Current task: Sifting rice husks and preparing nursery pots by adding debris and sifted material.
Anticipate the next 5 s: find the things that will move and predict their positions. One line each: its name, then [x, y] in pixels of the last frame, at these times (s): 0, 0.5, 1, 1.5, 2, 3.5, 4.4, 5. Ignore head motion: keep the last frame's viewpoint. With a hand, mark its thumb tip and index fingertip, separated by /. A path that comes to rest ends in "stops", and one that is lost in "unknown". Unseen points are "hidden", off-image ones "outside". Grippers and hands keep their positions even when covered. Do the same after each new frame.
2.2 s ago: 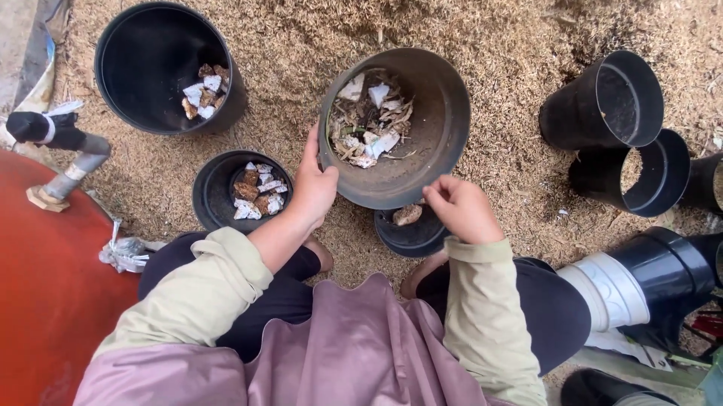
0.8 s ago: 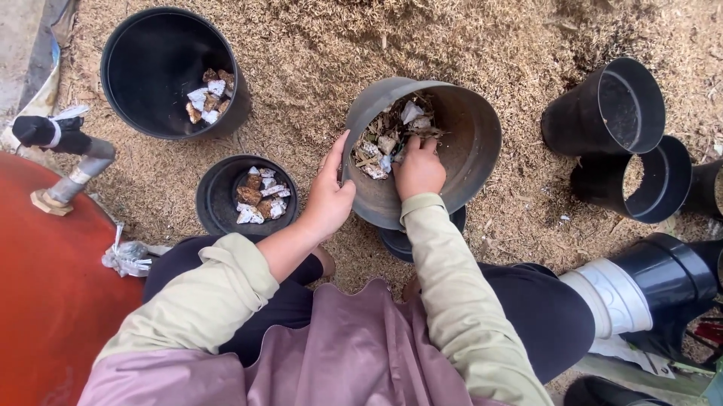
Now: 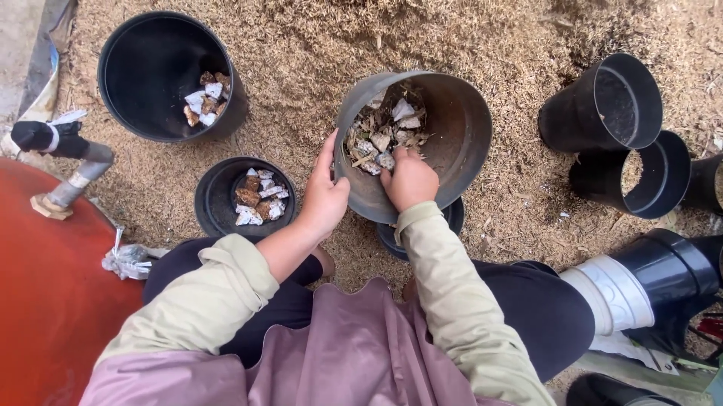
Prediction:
large dusty grey pot: [413, 147] [394, 137] [394, 136] [412, 145] [407, 148] [411, 149] [401, 133] [393, 130]
dirty beige foam chunks: [386, 160] [439, 178] [413, 213] hidden hidden hidden hidden hidden
off-white foam chunks: hidden hidden hidden [399, 113] [404, 131] [386, 145] [440, 174] [410, 213]
left hand: [343, 177]/[337, 122] [335, 174]/[323, 119] [337, 177]/[324, 124] [344, 180]/[336, 123] [341, 181]/[335, 128] [342, 181]/[336, 126] [341, 179]/[323, 125] [337, 176]/[316, 127]
right hand: [384, 174]/[397, 162] [439, 182]/[434, 165] [416, 224]/[417, 218] [397, 133]/[407, 109] [397, 130]/[403, 119] [385, 148]/[397, 155] [439, 180]/[442, 182] [412, 223]/[422, 218]

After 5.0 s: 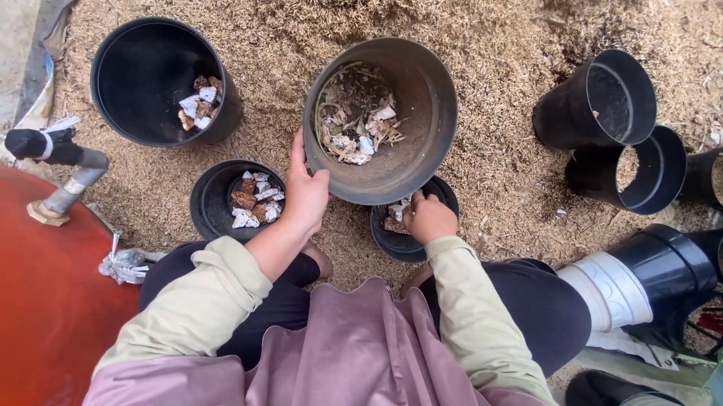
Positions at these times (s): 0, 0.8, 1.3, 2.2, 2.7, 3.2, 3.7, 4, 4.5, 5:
large dusty grey pot: [380, 121] [413, 133] [410, 140] [409, 140] [408, 135] [400, 134] [402, 136] [408, 138] [399, 136] [399, 136]
handful of white foam pieces: hidden [388, 147] hidden hidden [387, 154] [393, 140] [406, 142] [375, 165] [386, 157] [433, 135]
left hand: [325, 169]/[302, 121] [339, 175]/[330, 119] [336, 179]/[327, 125] [336, 181]/[328, 125] [334, 178]/[324, 122] [331, 175]/[319, 122] [332, 176]/[321, 121] [335, 181]/[326, 126] [331, 178]/[318, 125] [331, 176]/[319, 123]
right hand: [406, 216]/[416, 211] [384, 181]/[387, 161] [405, 138]/[419, 107] [388, 156]/[393, 147] [385, 160]/[392, 149] [392, 149]/[400, 141] [389, 136]/[393, 147] [377, 171]/[370, 155] [374, 169]/[375, 153] [418, 133]/[414, 122]

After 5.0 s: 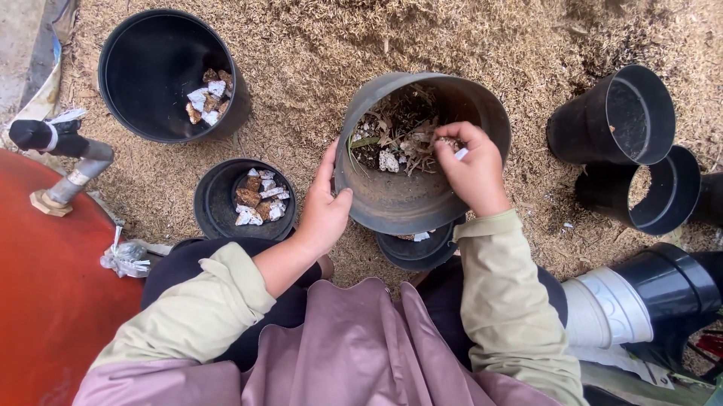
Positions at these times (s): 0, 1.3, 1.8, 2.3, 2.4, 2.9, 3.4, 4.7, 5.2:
large dusty grey pot: [421, 152] [423, 149] [382, 108] [404, 120] [405, 121] [441, 155] [454, 171] [446, 173] [431, 152]
handful of white foam pieces: [454, 150] [383, 171] [409, 222] [406, 219] [398, 231] hidden hidden hidden hidden
left hand: [348, 189]/[339, 133] [347, 186]/[341, 129] [317, 160]/[297, 104] [332, 169]/[317, 110] [334, 169]/[320, 109] [357, 193]/[361, 135] [367, 208]/[379, 156] [363, 207]/[371, 154] [349, 187]/[351, 131]
right hand: [438, 147]/[435, 135] [377, 182]/[379, 161] [406, 236]/[404, 219] [406, 228]/[404, 216] [407, 234]/[409, 232] [439, 173]/[441, 156] [448, 172]/[458, 149] [441, 183]/[453, 169] [433, 184]/[439, 184]

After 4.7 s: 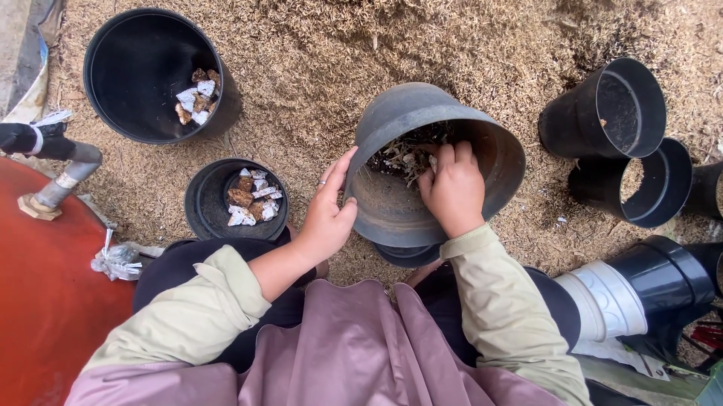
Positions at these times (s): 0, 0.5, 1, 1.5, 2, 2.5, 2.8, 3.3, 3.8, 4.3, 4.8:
large dusty grey pot: [433, 164] [417, 143] [395, 124] [411, 137] [430, 156] [426, 159] [430, 163] stops
left hand: [352, 201]/[357, 146] [337, 180]/[337, 124] [324, 167]/[314, 108] [335, 177]/[331, 119] [349, 192]/[357, 136] [347, 192]/[355, 137] [352, 196]/[359, 140] stops
right hand: [430, 176]/[442, 161] [420, 175]/[427, 176] [404, 231]/[409, 220] [407, 200]/[413, 191] [412, 185]/[421, 168] [433, 160]/[437, 144] [439, 155]/[442, 133] [431, 173]/[434, 164] [414, 177]/[416, 165] [414, 180]/[420, 168] [413, 191]/[422, 175]

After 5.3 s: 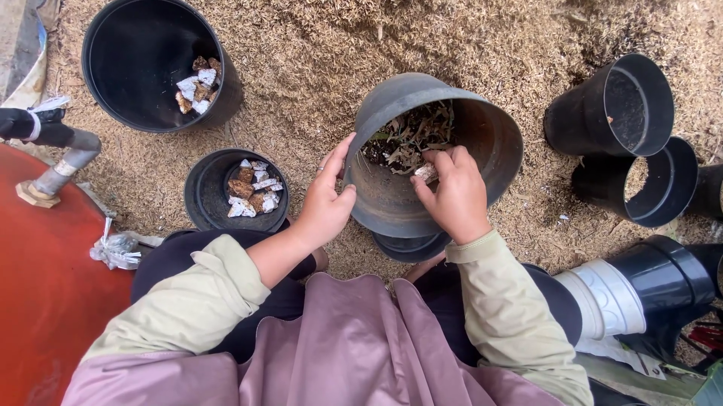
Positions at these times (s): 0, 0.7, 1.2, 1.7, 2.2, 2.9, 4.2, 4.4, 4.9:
large dusty grey pot: [432, 155] [402, 122] [401, 115] [404, 123] [444, 156] [450, 168] [424, 157] [412, 144] [302, 54]
small pale foam chunk: [425, 173] [417, 201] [403, 211] hidden hidden hidden hidden hidden hidden
left hand: [351, 186]/[356, 130] [330, 169]/[315, 113] [332, 169]/[312, 116] [336, 173]/[317, 118] [359, 192]/[363, 135] [364, 199]/[374, 146] [348, 193]/[343, 138] [341, 188]/[328, 138] [259, 150]/[224, 114]
right hand: [416, 184]/[427, 161] [414, 212]/[418, 193] [418, 231]/[410, 224] [408, 232]/[401, 227] [433, 160]/[458, 125] [417, 155]/[448, 123] [398, 197]/[402, 191] [403, 186]/[402, 158] [358, 141]/[384, 105]

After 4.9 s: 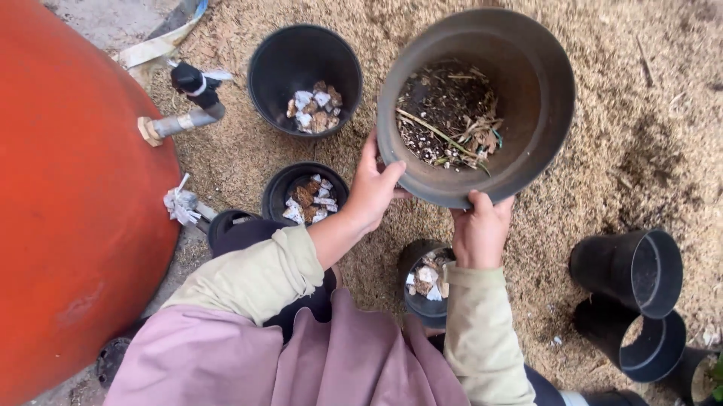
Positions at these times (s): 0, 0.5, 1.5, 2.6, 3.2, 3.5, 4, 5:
large dusty grey pot: [476, 108] outside outside [290, 3] stops
small black nursery pot: [427, 282] [427, 282] [427, 282] [427, 282] [459, 276] [461, 278] [473, 260] [491, 243]
left hand: [405, 165]/[382, 124] [302, 36]/[258, 27] [208, 34]/[206, 49] [453, 231]/[469, 219] [444, 267]/[455, 248] [444, 265]/[454, 249] [460, 230]/[464, 209] [455, 229]/[468, 203]
right hand: [472, 190]/[504, 171] [387, 135]/[382, 120] [308, 128]/[310, 110] [488, 232]/[497, 219] [477, 255]/[483, 248] [490, 257]/[484, 248] [515, 251]/[507, 242] [476, 241]/[489, 229]

